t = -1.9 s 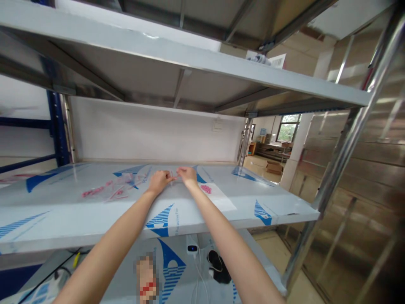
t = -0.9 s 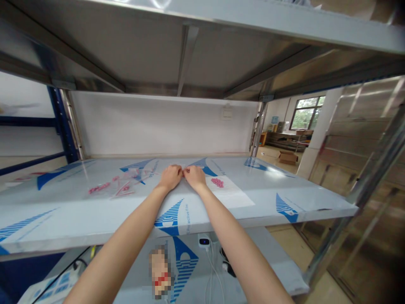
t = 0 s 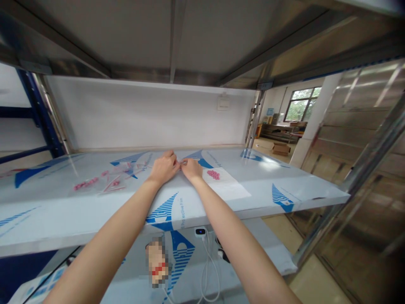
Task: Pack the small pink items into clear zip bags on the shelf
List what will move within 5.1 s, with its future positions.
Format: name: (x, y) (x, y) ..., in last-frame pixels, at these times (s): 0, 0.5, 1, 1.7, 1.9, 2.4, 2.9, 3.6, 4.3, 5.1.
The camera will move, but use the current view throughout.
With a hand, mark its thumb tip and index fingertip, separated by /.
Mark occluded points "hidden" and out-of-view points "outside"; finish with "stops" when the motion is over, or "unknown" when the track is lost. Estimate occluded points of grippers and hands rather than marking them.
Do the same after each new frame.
clear zip bag: (179, 165) (180, 167) (180, 165) (183, 159) (182, 160) (182, 162) (184, 162) (185, 162) stops
left hand: (178, 162)/(176, 163) (185, 175)/(186, 159) (186, 173)/(183, 161) (190, 163)/(184, 155) (190, 163)/(184, 156) (191, 163)/(185, 157) (195, 167)/(190, 158) (194, 166)/(189, 158) (201, 167)/(196, 160) (199, 165)/(195, 160)
right hand: (183, 164)/(180, 164) (185, 167)/(180, 166) (177, 163)/(179, 165) (221, 173)/(221, 172) (219, 178)/(220, 177) (219, 170)/(220, 171) (191, 157)/(189, 157) (215, 177)/(216, 177) (194, 161)/(194, 160) (214, 176)/(214, 176)

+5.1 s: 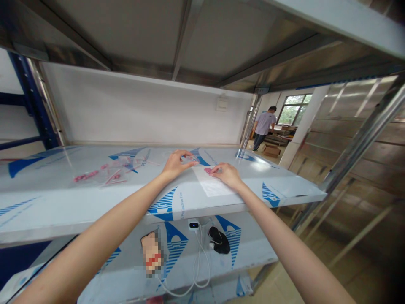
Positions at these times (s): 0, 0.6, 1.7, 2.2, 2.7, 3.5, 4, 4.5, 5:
left hand: (198, 163)/(194, 157) (198, 164)/(194, 158) (198, 164)/(196, 160) (197, 164)/(193, 158) (198, 164)/(194, 159) (198, 162)/(195, 159) (198, 164)/(195, 159) (198, 162)/(194, 156) (185, 151)/(185, 152)
right hand: (211, 173)/(211, 173) (205, 155)/(205, 156) (197, 159)/(197, 161) (218, 170)/(218, 170) (214, 159)/(215, 160) (216, 172)/(216, 173) (203, 160)/(202, 160) (195, 153)/(195, 164) (189, 157)/(191, 157)

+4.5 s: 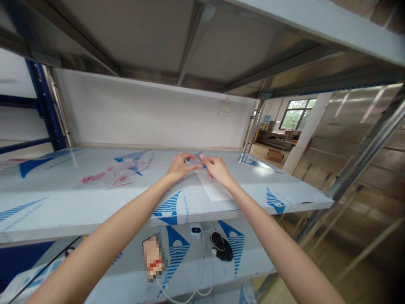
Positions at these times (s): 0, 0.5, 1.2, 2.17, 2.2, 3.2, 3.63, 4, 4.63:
clear zip bag: (193, 161) (188, 165) (191, 165) (183, 168) (181, 166) (131, 169) (111, 184) stops
clear zip bag: hidden hidden hidden hidden hidden hidden (165, 158) (192, 158) (192, 168)
left hand: (202, 166)/(198, 160) (189, 155)/(189, 156) (189, 156)/(189, 157) (184, 153)/(183, 157) (182, 151)/(181, 154) (157, 167)/(160, 163) (158, 159)/(163, 158) (194, 156)/(189, 161) (196, 160)/(191, 170)
right hand: (199, 157)/(199, 168) (193, 161)/(195, 160) (195, 161)/(195, 163) (195, 160)/(192, 164) (195, 161)/(192, 164) (195, 168)/(192, 172) (194, 168)/(192, 172) (196, 162)/(193, 163) (191, 165)/(188, 171)

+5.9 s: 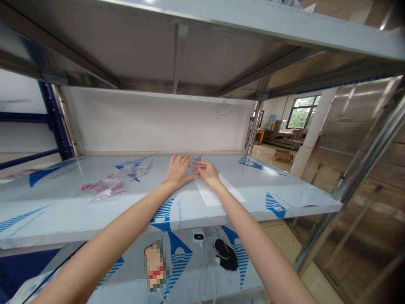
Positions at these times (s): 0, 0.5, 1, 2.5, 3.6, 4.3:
clear zip bag: (193, 168) (189, 164) (192, 165) (191, 165) (193, 165) (184, 161)
left hand: (196, 173)/(194, 156) (194, 166)/(192, 156) (197, 168)/(196, 158) (196, 168)/(196, 158) (197, 170)/(198, 159) (191, 161)/(190, 156)
right hand: (194, 167)/(193, 164) (212, 162)/(211, 162) (215, 178)/(216, 178) (214, 175)/(214, 175) (201, 160)/(200, 161) (215, 178)/(213, 178)

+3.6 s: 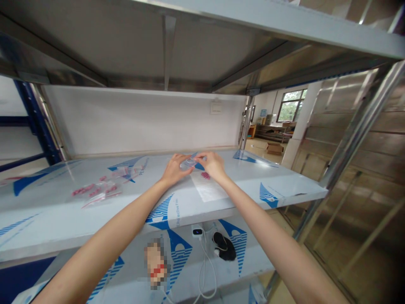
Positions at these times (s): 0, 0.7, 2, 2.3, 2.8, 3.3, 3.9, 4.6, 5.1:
clear zip bag: (188, 163) (179, 159) (183, 162) (183, 162) (188, 164) stops
left hand: (193, 167)/(193, 157) (186, 159)/(185, 154) (190, 163)/(189, 157) (190, 163)/(189, 157) (194, 166)/(194, 159) stops
right hand: (196, 157)/(196, 158) (211, 174)/(209, 174) (209, 176)/(209, 174) (210, 176)/(211, 174) (196, 158)/(197, 158) (205, 165)/(205, 167) (209, 178)/(209, 177) (199, 155)/(199, 155) (209, 177)/(209, 177)

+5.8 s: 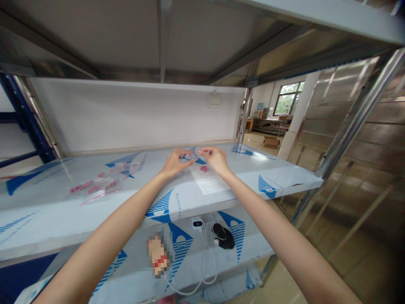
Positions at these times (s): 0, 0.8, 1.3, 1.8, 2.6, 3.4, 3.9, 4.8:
clear zip bag: (187, 158) (187, 157) (187, 157) (185, 157) (184, 158) (187, 161) (188, 163) (185, 167)
left hand: (195, 160)/(195, 154) (195, 161)/(195, 154) (195, 160)/(194, 154) (194, 160)/(193, 153) (190, 157)/(187, 149) (180, 152)/(181, 153) (185, 154)/(184, 156) (185, 156)/(186, 160)
right hand: (199, 152)/(199, 153) (203, 156)/(202, 156) (205, 161)/(207, 160) (205, 161)/(205, 162) (185, 152)/(189, 158) (191, 154)/(190, 155) (191, 153)/(188, 155) (188, 154)/(187, 161)

